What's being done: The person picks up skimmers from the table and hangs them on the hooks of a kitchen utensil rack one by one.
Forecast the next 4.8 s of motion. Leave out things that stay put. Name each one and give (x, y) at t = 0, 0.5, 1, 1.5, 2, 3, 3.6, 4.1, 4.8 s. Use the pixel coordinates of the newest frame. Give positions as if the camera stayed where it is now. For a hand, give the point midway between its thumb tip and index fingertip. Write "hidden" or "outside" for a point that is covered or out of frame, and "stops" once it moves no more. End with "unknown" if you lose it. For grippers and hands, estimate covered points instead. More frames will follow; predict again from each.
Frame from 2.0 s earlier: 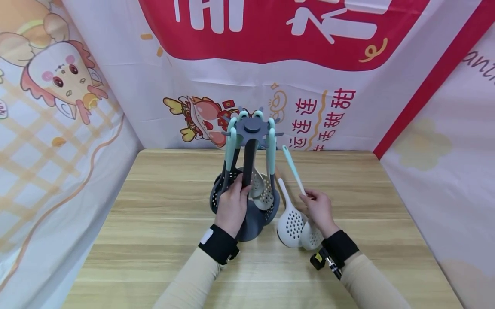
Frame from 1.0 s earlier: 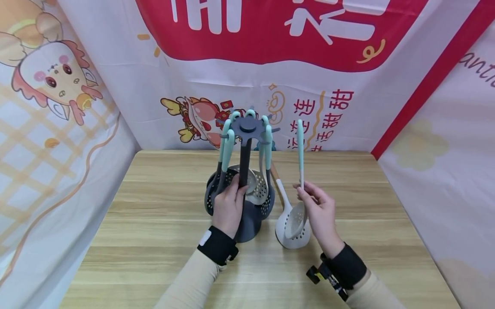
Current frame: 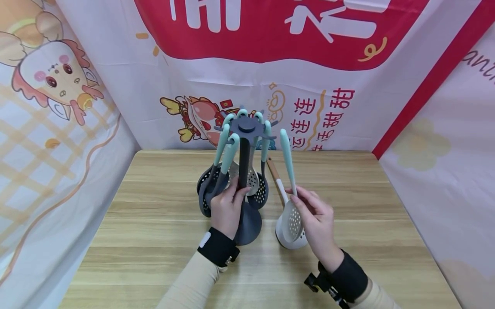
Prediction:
gray skimmer with mint handle: (294, 187) (292, 187) (290, 186) (287, 186) (280, 186) (270, 181) stops
right hand: (289, 191) (287, 190) (285, 191) (282, 191) (275, 190) (263, 186) (261, 184) (269, 182) (283, 185)

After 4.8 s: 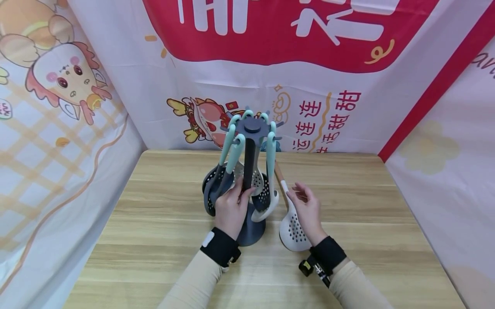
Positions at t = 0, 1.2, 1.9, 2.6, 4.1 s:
white skimmer with wooden handle: (288, 200) (290, 201) (290, 200) (294, 200) (299, 198)
right hand: (288, 187) (287, 199) (284, 200) (287, 199) (293, 201)

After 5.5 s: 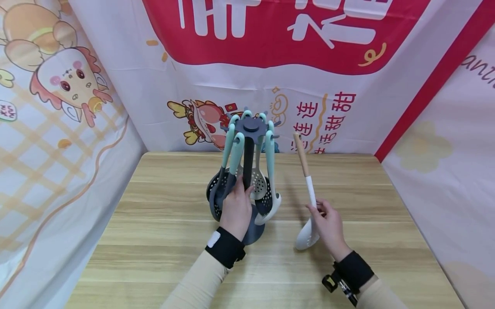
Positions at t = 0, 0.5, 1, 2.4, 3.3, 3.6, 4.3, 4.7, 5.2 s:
white skimmer with wooden handle: (312, 194) (318, 193) (319, 194) (309, 192) (299, 195) (297, 196) (289, 197) (284, 196) (279, 195)
right hand: (305, 202) (310, 203) (310, 205) (300, 207) (294, 213) (292, 214) (282, 215) (275, 215) (269, 212)

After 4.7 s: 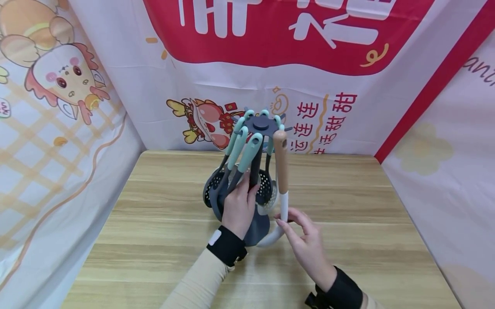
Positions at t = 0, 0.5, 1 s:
right hand: (274, 216) (268, 213) (264, 214)

